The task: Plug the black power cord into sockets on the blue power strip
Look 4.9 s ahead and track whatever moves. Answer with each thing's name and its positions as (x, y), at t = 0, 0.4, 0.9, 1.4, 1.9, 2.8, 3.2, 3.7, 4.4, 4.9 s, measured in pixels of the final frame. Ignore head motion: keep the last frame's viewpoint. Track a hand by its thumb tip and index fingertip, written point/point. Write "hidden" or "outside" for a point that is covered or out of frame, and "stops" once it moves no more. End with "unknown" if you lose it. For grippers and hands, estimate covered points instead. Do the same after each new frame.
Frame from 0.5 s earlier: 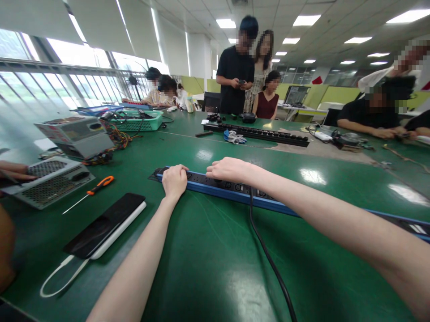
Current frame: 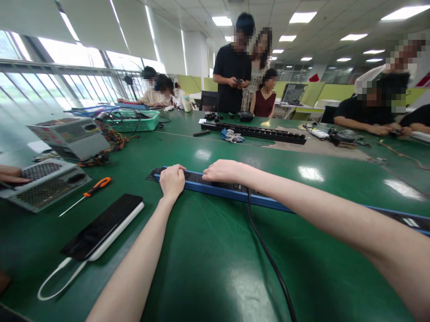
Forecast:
black power cord: (257, 234) (257, 236) (256, 234) (252, 231) (254, 252) (229, 252) (228, 254) (228, 253) (232, 243) (266, 256)
left hand: (180, 170)/(186, 171) (180, 171)/(186, 171) (180, 171)/(186, 171) (180, 171)/(186, 171) (181, 171)/(186, 171) (181, 170)/(186, 171) (181, 170)/(186, 171) (239, 183)/(242, 183) stops
right hand: (213, 181)/(210, 182) (214, 181)/(211, 182) (213, 181)/(211, 182) (220, 164)/(216, 163) (255, 175)/(258, 174) (245, 186)/(252, 183) (248, 185)/(254, 187) (247, 185)/(252, 187) (254, 174)/(256, 183) (295, 186)/(304, 197)

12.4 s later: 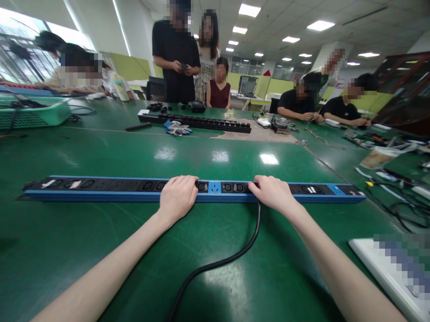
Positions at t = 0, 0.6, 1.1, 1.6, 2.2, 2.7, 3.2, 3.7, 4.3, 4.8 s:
black power cord: (225, 260) (252, 252) (259, 251) (257, 254) (235, 235) (243, 233) (245, 232) stops
right hand: (251, 182)/(258, 190) (277, 157)/(280, 171) (293, 174)/(296, 180) (288, 183)/(280, 182) (277, 174)/(290, 179) (274, 172)/(280, 180) (273, 173)/(280, 181) (269, 177)/(279, 187) stops

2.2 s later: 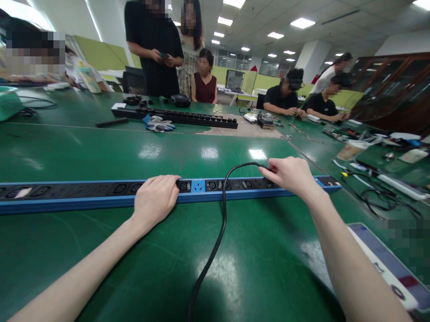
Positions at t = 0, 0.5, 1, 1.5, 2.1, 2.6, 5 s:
black power cord: (220, 234) (229, 231) (231, 230) (232, 230) (231, 230) (233, 230) hidden
right hand: (261, 169)/(273, 174) (258, 167)/(265, 175) (258, 169)/(265, 177) (254, 173)/(264, 182) stops

